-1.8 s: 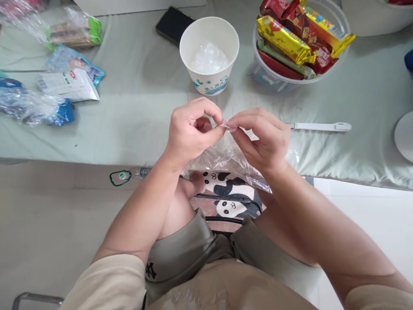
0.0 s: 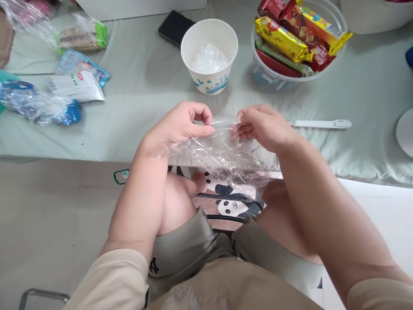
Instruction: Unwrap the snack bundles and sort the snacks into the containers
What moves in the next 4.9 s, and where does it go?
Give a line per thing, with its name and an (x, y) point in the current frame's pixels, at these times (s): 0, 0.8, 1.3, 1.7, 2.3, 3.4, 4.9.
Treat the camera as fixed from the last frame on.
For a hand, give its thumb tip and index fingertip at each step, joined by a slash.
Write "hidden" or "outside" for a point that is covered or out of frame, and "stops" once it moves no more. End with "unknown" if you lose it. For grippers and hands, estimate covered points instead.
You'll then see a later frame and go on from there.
clear plastic wrap sheet: (225, 153) (224, 151) (224, 143) (221, 156) (220, 154) (223, 147) (237, 142)
left hand: (215, 132)/(208, 129) (216, 128)/(206, 124) (211, 122)/(199, 118) (229, 124)/(215, 135) (213, 114)/(214, 117) (207, 91)/(204, 105) (199, 96)/(193, 103)
right hand: (229, 113)/(238, 123) (229, 108)/(240, 119) (234, 107)/(237, 118) (222, 147)/(230, 147) (224, 151)/(223, 151) (227, 135)/(232, 144) (256, 165)/(253, 146)

